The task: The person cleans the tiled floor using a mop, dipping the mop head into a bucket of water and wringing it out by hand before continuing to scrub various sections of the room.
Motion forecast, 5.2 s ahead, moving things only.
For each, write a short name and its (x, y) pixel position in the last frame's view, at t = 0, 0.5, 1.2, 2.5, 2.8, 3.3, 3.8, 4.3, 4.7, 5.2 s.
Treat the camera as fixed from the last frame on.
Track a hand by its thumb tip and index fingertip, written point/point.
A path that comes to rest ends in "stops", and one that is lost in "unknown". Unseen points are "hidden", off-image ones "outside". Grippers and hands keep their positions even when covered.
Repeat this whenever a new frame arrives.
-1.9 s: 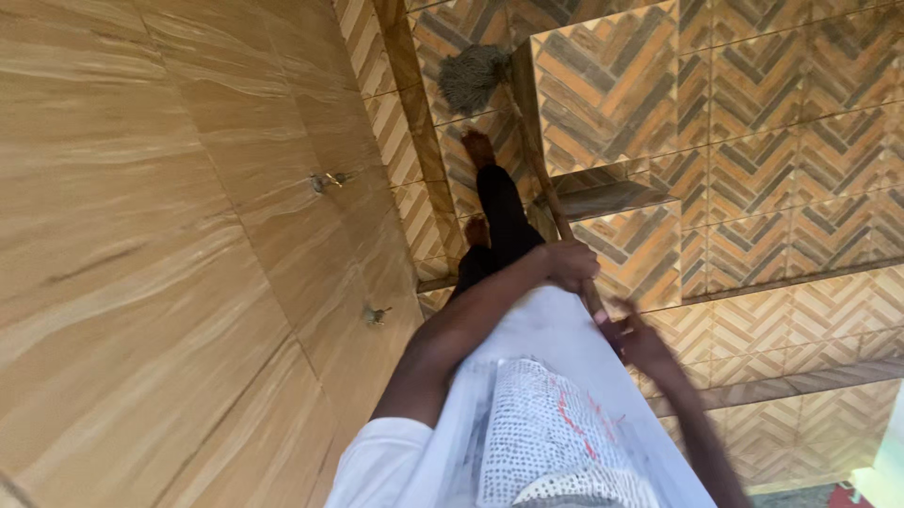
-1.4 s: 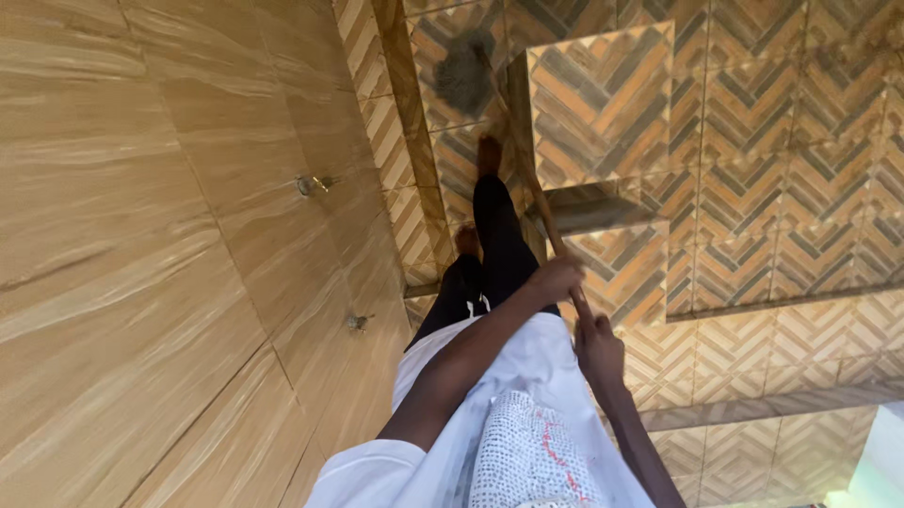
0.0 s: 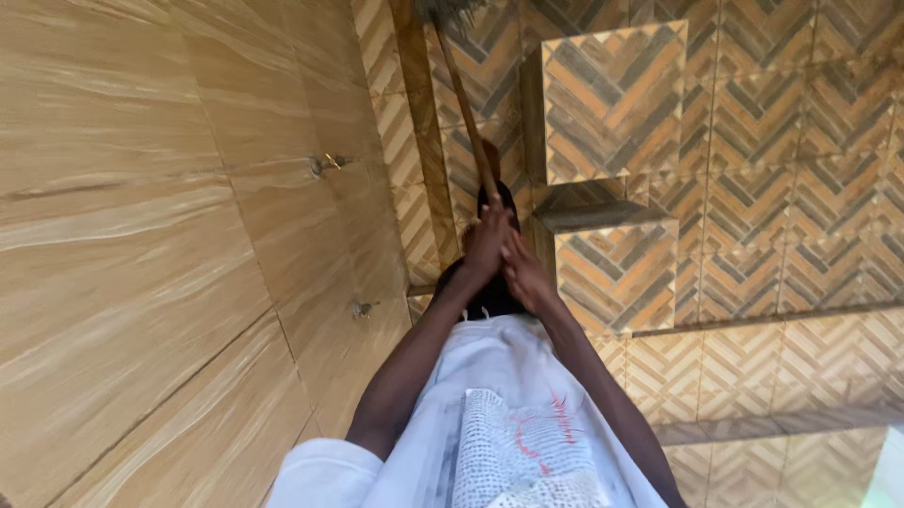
wooden-handled mop with grey string head: (468, 120) (478, 24) (512, 105) outside outside outside outside outside outside outside
left hand: (508, 231)/(510, 206) (467, 151)/(468, 131) (548, 224)/(555, 219) outside outside outside outside outside outside outside
right hand: (508, 251)/(514, 228) (536, 147)/(521, 147) (566, 293)/(567, 288) outside outside outside outside outside outside outside

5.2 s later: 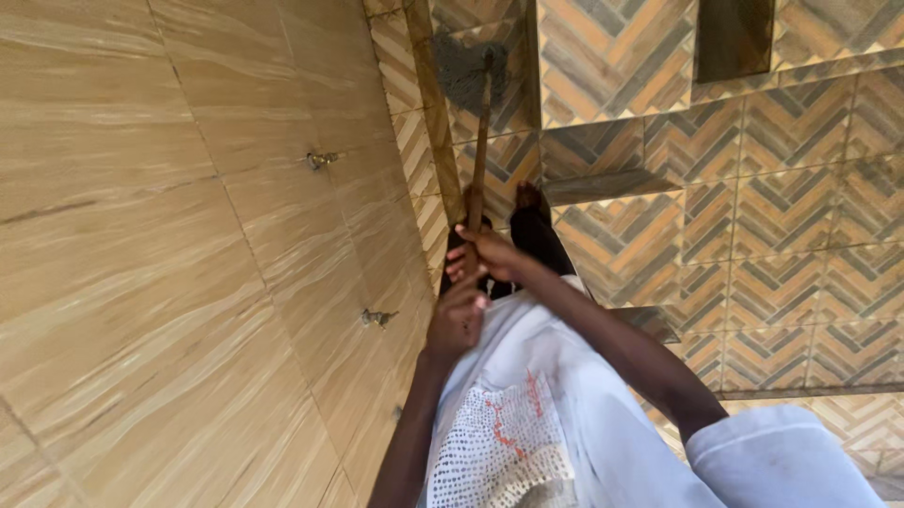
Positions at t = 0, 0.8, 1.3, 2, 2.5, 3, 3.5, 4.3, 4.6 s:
wooden-handled mop with grey string head: (480, 158) (384, 18) (339, 13) outside outside outside outside outside outside
left hand: (477, 296)/(480, 311) (364, 117)/(379, 140) (333, 132)/(334, 169) (310, 12)/(312, 62) outside outside outside outside outside
right hand: (462, 228)/(464, 228) (384, 84)/(406, 51) (358, 108)/(386, 82) (345, 5)/outside outside outside outside outside outside

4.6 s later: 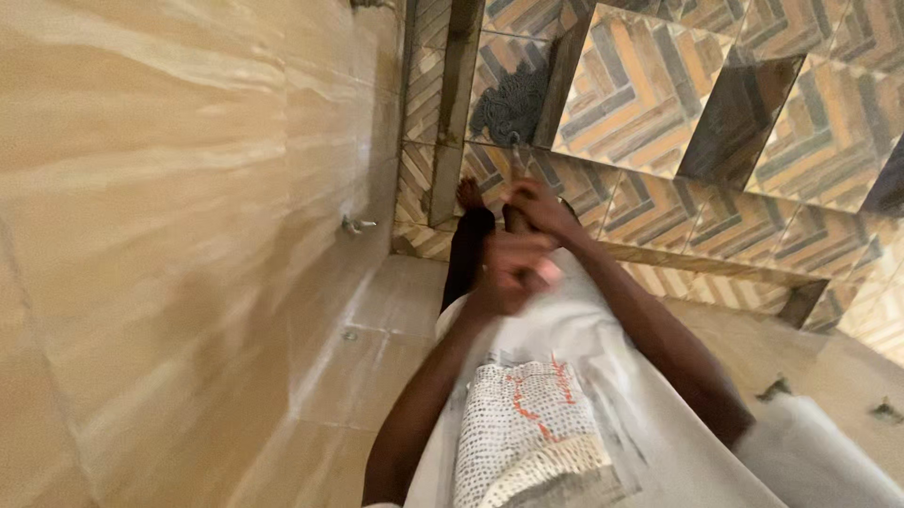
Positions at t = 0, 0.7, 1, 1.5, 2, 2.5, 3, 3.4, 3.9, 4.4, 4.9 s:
wooden-handled mop with grey string head: (517, 172) (557, 206) (548, 209) (555, 79) (536, 117) (532, 115) (582, 65) (570, 153) outside outside (561, 54)
left hand: (544, 271)/(545, 278) (614, 378)/(599, 373) (574, 382)/(568, 380) (569, 181)/(564, 165) (543, 247)/(542, 212) (534, 223)/(534, 217) (571, 161)/(579, 145) (530, 236)/(559, 231) (547, 124)/(568, 100) outside (539, 240)/(545, 236)
right hand: (507, 193)/(511, 200) (608, 384)/(637, 379) (583, 389)/(597, 381) (580, 213)/(575, 210) (558, 301)/(553, 300) (541, 268)/(540, 265) (594, 231)/(573, 216) (567, 323)/(584, 318) (583, 159)/(583, 166) (613, 3)/(610, 9) (569, 210)/(576, 209)

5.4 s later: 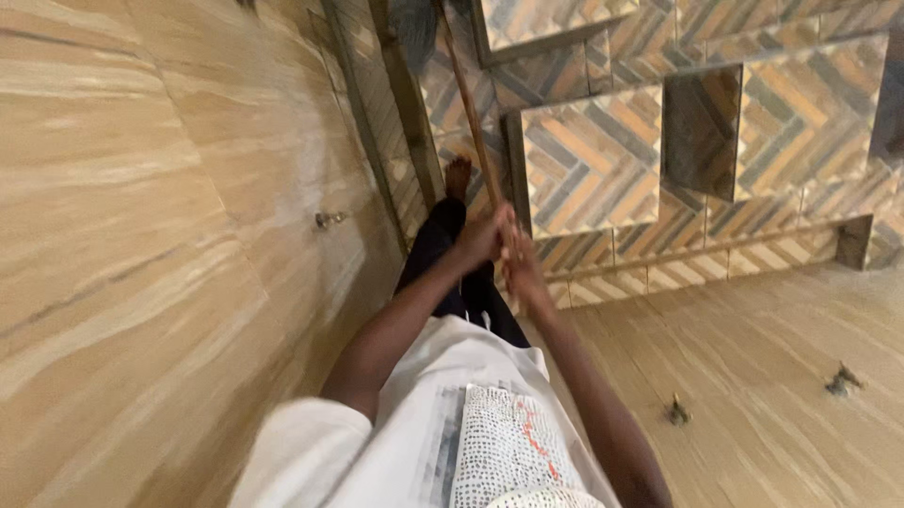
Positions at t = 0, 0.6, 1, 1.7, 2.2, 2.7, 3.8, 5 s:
wooden-handled mop with grey string head: (472, 120) (458, 106) (450, 77) outside outside outside outside outside
left hand: (514, 223)/(514, 228) (514, 252)/(513, 230) (497, 201)/(493, 181) (512, 146)/(505, 142) (464, 27)/(451, 2) (491, 45)/(483, 10) (489, 89)/(496, 76) (507, 85)/(500, 64)
right hand: (509, 255)/(521, 244) (534, 282)/(536, 308) (498, 234)/(498, 248) (529, 168)/(527, 145) (458, 67)/(462, 60) (524, 53)/(528, 80) (518, 129)/(508, 144) (526, 121)/(494, 123)

